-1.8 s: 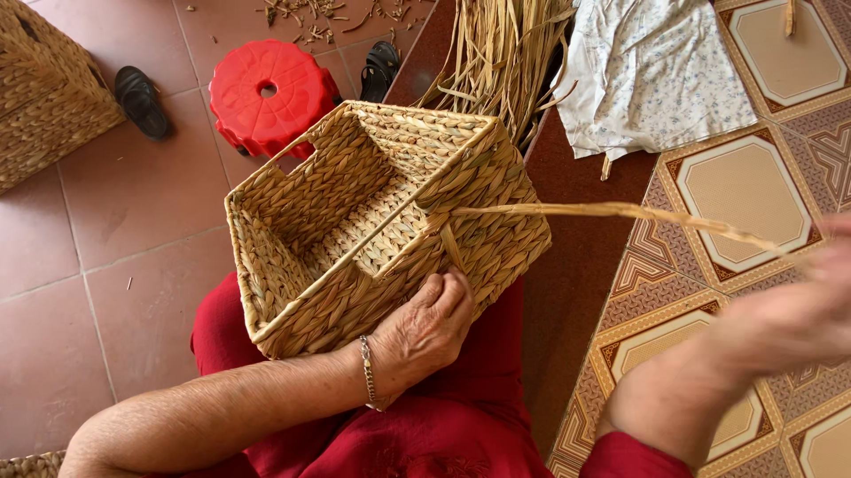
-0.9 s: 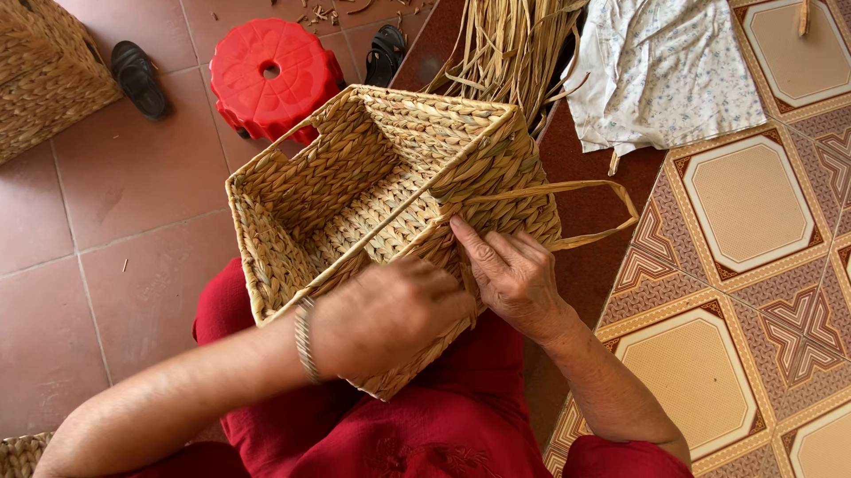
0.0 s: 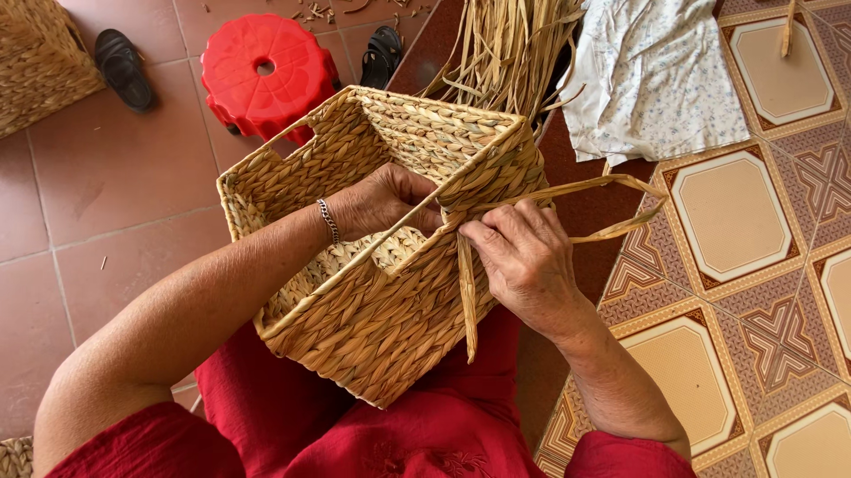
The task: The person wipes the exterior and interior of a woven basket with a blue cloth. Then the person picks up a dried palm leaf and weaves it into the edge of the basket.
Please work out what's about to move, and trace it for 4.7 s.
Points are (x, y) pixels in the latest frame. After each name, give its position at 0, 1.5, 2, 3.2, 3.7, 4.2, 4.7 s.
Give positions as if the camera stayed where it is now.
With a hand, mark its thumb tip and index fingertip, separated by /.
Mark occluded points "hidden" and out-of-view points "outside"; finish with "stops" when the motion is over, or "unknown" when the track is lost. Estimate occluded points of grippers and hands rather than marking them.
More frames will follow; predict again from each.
long dried palm leaf strip: (645, 187) (461, 229) (405, 235) (311, 182) (318, 219) (421, 230) (390, 250)
short dried palm leaf strip: (468, 299) (468, 299) (468, 299) (457, 296) (463, 298) (522, 271) (488, 297)
left hand: (441, 222)/(456, 212) (414, 215)/(436, 199) (366, 241)/(369, 248) (235, 149)/(228, 151) (332, 182)/(314, 167) (426, 243)/(429, 225) (379, 256)/(398, 249)
right hand: (473, 238)/(469, 228) (476, 236)/(479, 222) (465, 233)/(473, 222) (432, 288)/(431, 269) (440, 275)/(450, 255) (496, 251)/(493, 239) (464, 261)/(465, 257)

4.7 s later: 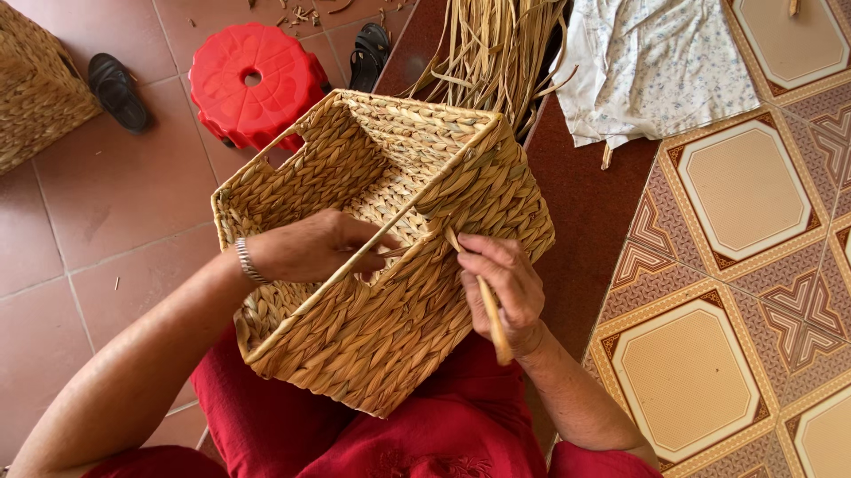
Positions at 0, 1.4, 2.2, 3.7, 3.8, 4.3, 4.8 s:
long dried palm leaf strip: (390, 254) (410, 234) (429, 238) (502, 389) (478, 411) (437, 422) (485, 417)
short dried palm leaf strip: (487, 299) (460, 309) (474, 309) (464, 296) (464, 296) (472, 281) (452, 257)
left hand: (378, 260)/(398, 252) (399, 236)/(410, 230) (419, 238)/(426, 240) (405, 305)/(453, 263) (425, 328)/(449, 304) (417, 356)/(434, 323) (424, 384)/(465, 349)
right hand: (464, 261)/(464, 257) (454, 274)/(430, 252) (435, 250)/(447, 245) outside (779, 352)/(835, 347) (464, 300)/(459, 274) (452, 260)/(434, 245)

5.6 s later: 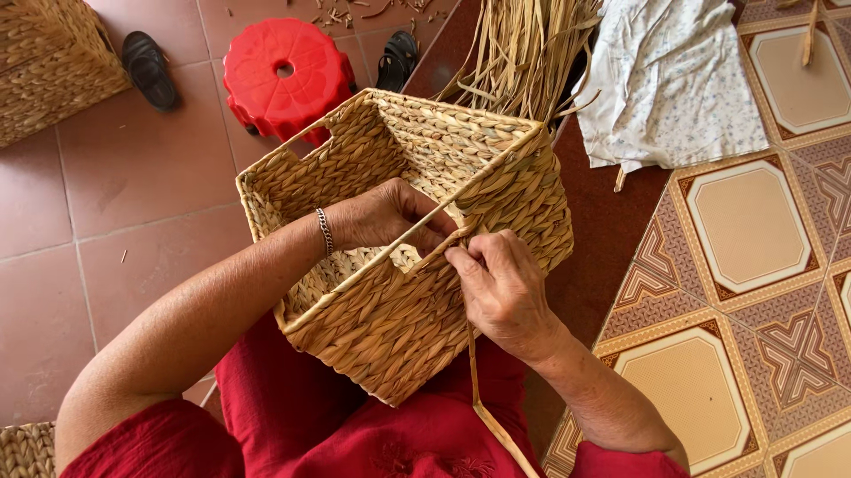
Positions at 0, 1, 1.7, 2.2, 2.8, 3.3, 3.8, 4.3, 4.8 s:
long dried palm leaf strip: (483, 412) (483, 412) (483, 412) (483, 412) (483, 412) (483, 412) (483, 412) (483, 412) (638, 261)
short dried palm leaf strip: (459, 235) (409, 245) (395, 246) (404, 225) (416, 260) (428, 258) (435, 294) (419, 295) (430, 277)
left hand: (442, 245)/(456, 237) (384, 223)/(404, 186) (361, 252)/(391, 237) (392, 221)/(409, 209) (421, 259)/(428, 257) (418, 251)/(427, 229) (410, 276)/(429, 266) (410, 274)/(419, 217) (426, 324)/(437, 297)
right hand: (459, 260)/(452, 251) (473, 242)/(480, 230) (461, 271)/(463, 257) (434, 295)/(430, 269) (433, 285)/(440, 268) (434, 270)/(441, 267) (439, 326)/(448, 328) (471, 307)/(459, 303) (626, 270)/(613, 241)

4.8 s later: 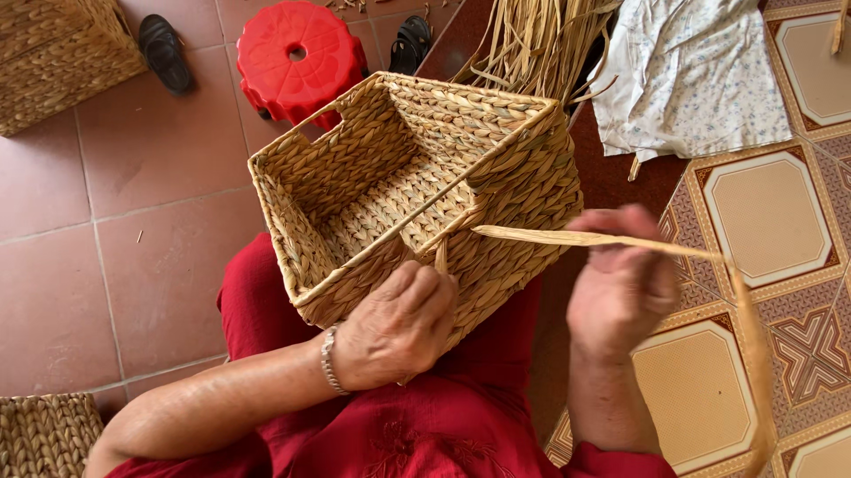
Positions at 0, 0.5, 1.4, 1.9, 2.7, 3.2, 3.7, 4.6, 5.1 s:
long dried palm leaf strip: (652, 244) (596, 339) (424, 229) (476, 265) (481, 293) (377, 208) (441, 228) (403, 276) (441, 275)
short dried palm leaf strip: (440, 259) (458, 258) (461, 272) (461, 280) (461, 280) hidden hidden hidden hidden
left hand: (435, 306)/(446, 279) (445, 346)/(457, 294) (344, 228)/(351, 222) (444, 240)/(461, 230) (418, 208)/(403, 204) (344, 203)/(314, 190) (417, 235)/(433, 235) (373, 260)/(391, 254) (338, 229)/(341, 219)
right hand: (639, 254)/(627, 226) (628, 269)/(624, 260) (470, 249)/(455, 235) (478, 261)/(463, 241) (482, 324)/(488, 259) (465, 260)/(477, 237) (480, 235)/(461, 212) (394, 289)/(398, 278) (438, 276)/(440, 276)

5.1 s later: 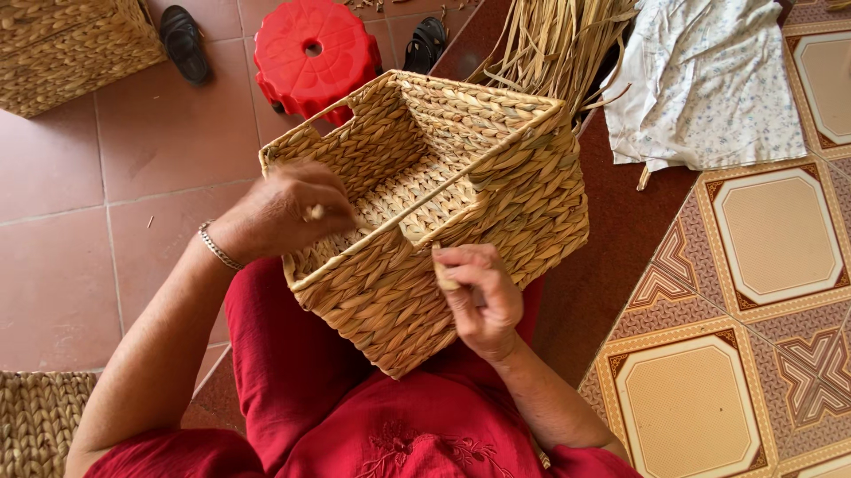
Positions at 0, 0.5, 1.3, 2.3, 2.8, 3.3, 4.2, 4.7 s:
woven rectangular basket: (423, 219) (428, 211) (428, 212) (432, 211) (437, 208) (431, 211) (438, 205) (434, 204)
long dried palm leaf strip: (443, 275) (339, 148) (437, 231) (437, 211) (440, 212) (435, 215) (407, 371) (468, 352)
short dried palm leaf strip: hidden hidden hidden (470, 279) (480, 277) (476, 277) (446, 247) (446, 247)
left hand: (343, 224)/(347, 215) (265, 81)/(265, 62) (412, 243)/(431, 243) (437, 243)/(438, 243) (447, 242)/(459, 236) (432, 225)/(453, 207) (388, 252)/(361, 240) (390, 254)/(360, 239)
right hand: (439, 276)/(442, 276) (452, 276)/(441, 264) (441, 278)/(429, 266) (445, 261)/(453, 251) (456, 254)/(464, 248) (456, 258)/(461, 254) outside/(450, 466) (573, 462)/(589, 447)

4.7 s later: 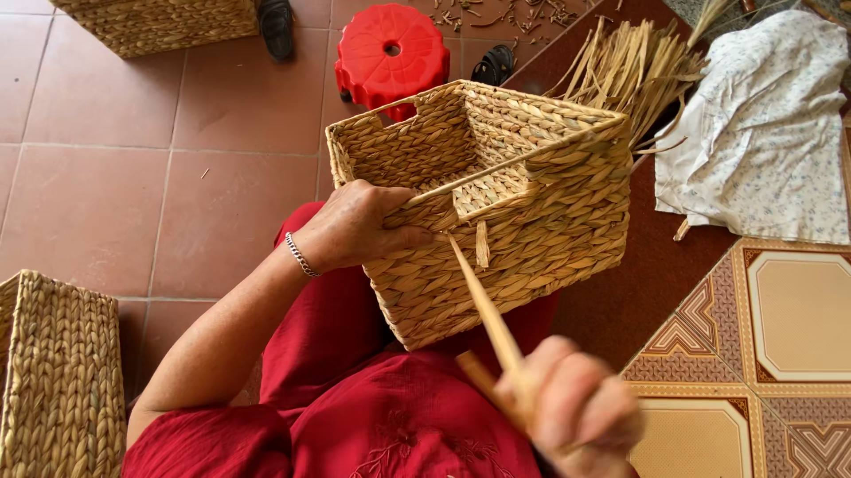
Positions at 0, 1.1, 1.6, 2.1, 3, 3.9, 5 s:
long dried palm leaf strip: (499, 332) (411, 374) (393, 383) (385, 341) (385, 341) (385, 341) (373, 342)
left hand: (428, 243)/(402, 224) (451, 310)/(462, 280) (424, 326)/(447, 302) (402, 269)/(424, 258) (461, 245)/(469, 243) (438, 242)/(453, 240) (441, 240)/(447, 217)
right hand: (576, 460)/(593, 452) (489, 257)/(501, 244) (483, 249)/(476, 238) (477, 250)/(491, 243) (475, 264)/(493, 240) (488, 243)/(486, 222) (402, 314)/(394, 305)

